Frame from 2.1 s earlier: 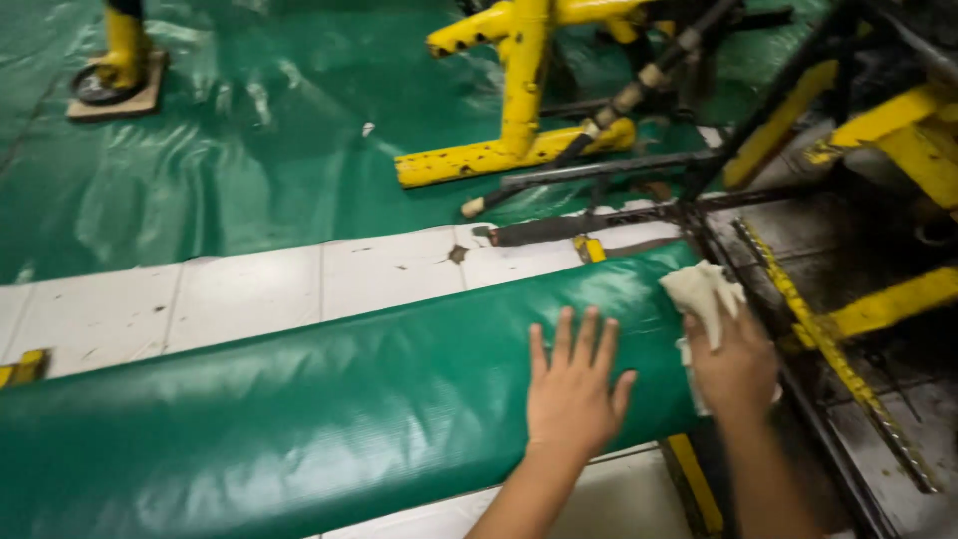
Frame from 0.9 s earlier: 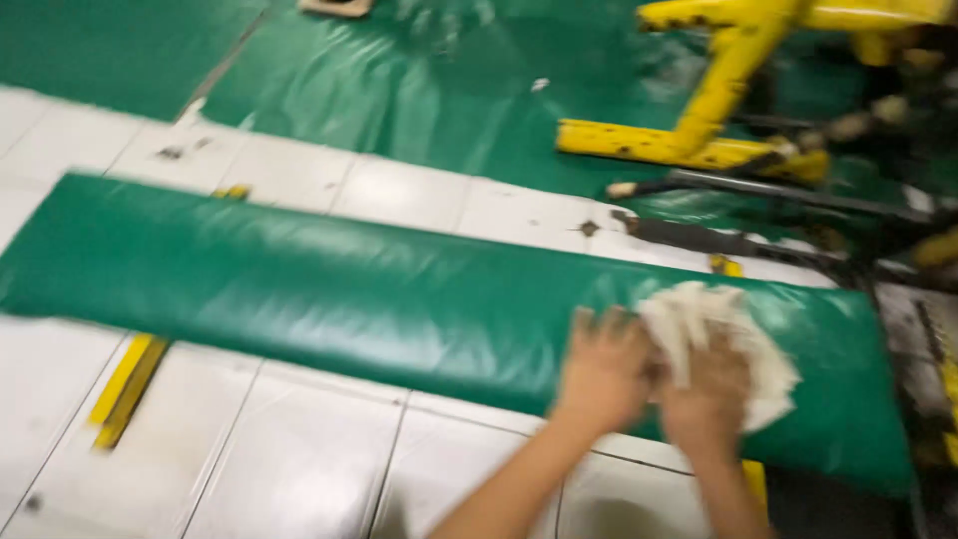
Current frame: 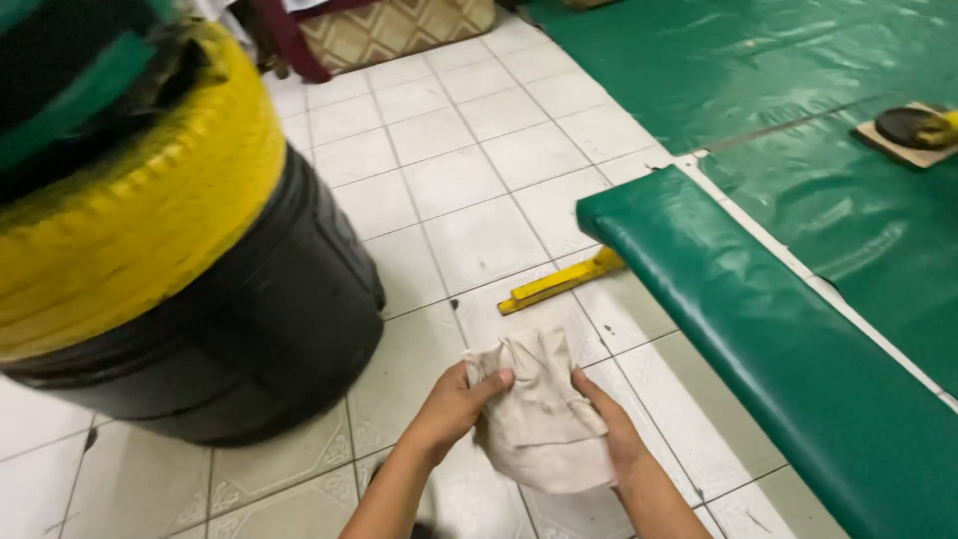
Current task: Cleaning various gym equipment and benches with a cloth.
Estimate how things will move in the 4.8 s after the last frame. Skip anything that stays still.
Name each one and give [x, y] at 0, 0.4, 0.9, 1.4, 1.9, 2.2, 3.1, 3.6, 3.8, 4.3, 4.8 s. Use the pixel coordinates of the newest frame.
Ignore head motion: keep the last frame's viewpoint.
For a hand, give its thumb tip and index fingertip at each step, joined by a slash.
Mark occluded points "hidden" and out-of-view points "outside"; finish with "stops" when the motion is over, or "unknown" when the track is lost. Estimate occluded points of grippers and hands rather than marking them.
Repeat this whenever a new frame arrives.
white cleaning cloth: [539, 412] [567, 421] [840, 380] [848, 345] [671, 190] [765, 245] [696, 192] [768, 254] [721, 215] [808, 297] [683, 217]
left hand: [510, 367]/[510, 365] [555, 373]/[556, 360] [809, 338]/[760, 285] [710, 202]/[708, 182] [657, 151]/[653, 132] [654, 145]/[657, 136] [671, 159]/[666, 143] [678, 168]/[672, 171] [679, 170]/[674, 169] [681, 167]/[675, 164] [678, 173]/[673, 155]
right hand: [577, 373]/[535, 375] [582, 409]/[589, 369] [881, 380]/[935, 358] [788, 293]/[847, 285] [633, 188]/[642, 164] [722, 235]/[755, 206] [665, 187]/[689, 165] [726, 245]/[763, 221] [688, 206]/[712, 184] [762, 281]/[804, 271] [652, 219]/[675, 186]

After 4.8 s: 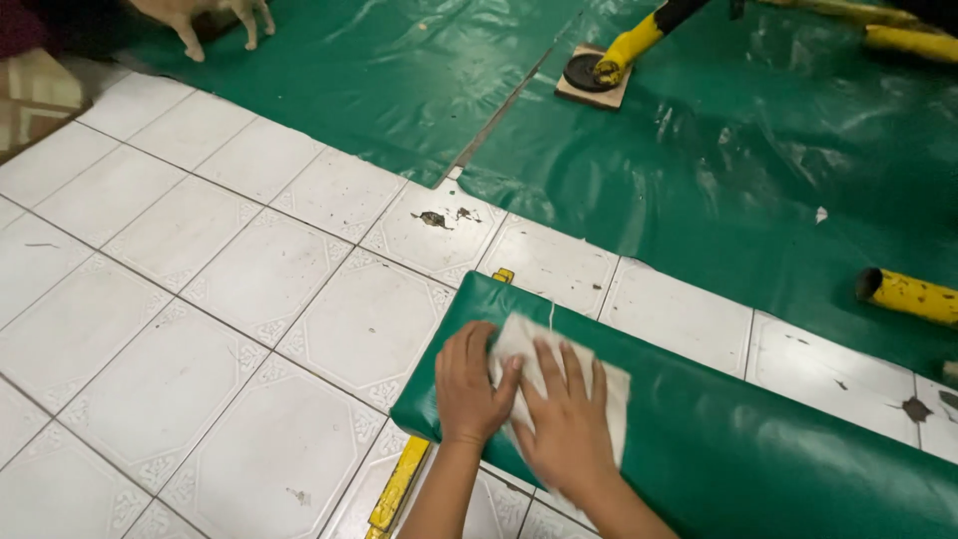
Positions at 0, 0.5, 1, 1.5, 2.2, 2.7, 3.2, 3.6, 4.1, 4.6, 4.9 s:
white cleaning cloth: [561, 401] [617, 369] [689, 432] [524, 343] [538, 409] outside [652, 492] [614, 451] [633, 496] [748, 512] [584, 402]
left hand: [520, 353]/[492, 323] [524, 353]/[501, 330] [504, 350]/[491, 339] [493, 332]/[476, 305] [496, 347]/[479, 322] [509, 392]/[501, 366] [506, 404]/[503, 370] [507, 403]/[505, 368] [516, 409]/[504, 370] [508, 402]/[501, 370] [509, 404]/[492, 369]
right hand: [523, 419]/[520, 359] [570, 360]/[581, 312] [621, 435]/[632, 376] [491, 351]/[492, 317] [512, 420]/[503, 379] outside outside/[625, 481] [552, 499]/[552, 423] [609, 519]/[576, 479] [680, 533]/[683, 465] [536, 398]/[538, 344]

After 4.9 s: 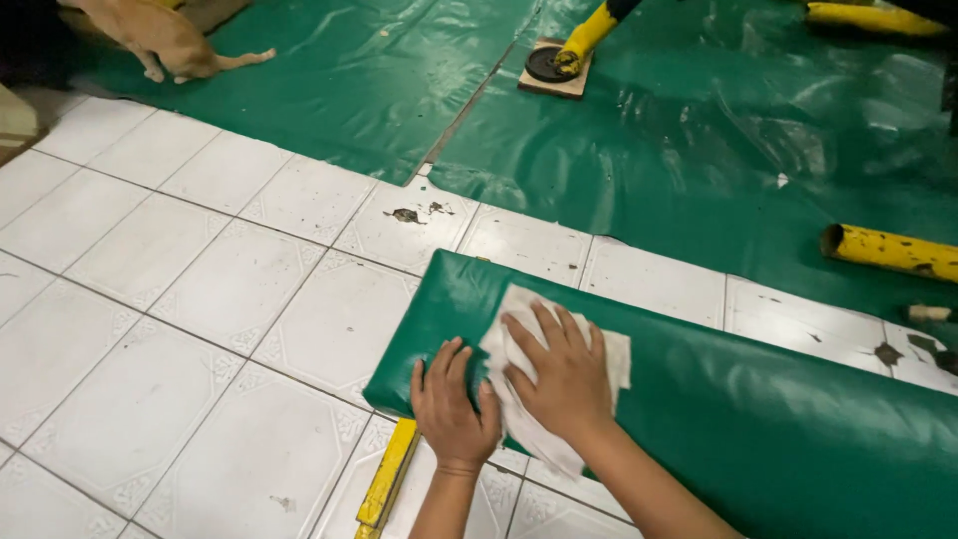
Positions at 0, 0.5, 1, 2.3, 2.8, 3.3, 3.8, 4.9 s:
white cleaning cloth: [557, 374] [903, 470] [634, 376] [647, 410] [801, 384] [679, 340] [523, 321] [572, 351]
left hand: [485, 382]/[466, 348] [516, 375]/[509, 352] [603, 364]/[592, 328] [596, 375]/[565, 333] [599, 368]/[591, 353] [598, 366]/[588, 349] [587, 370]/[551, 322] [598, 375]/[564, 327]
right hand: [511, 375]/[509, 322] [852, 453]/[871, 402] [598, 363]/[600, 321] [610, 423]/[600, 372] [752, 344]/[781, 336] [640, 301]/[663, 301] [482, 344]/[480, 290] [537, 366]/[536, 324]

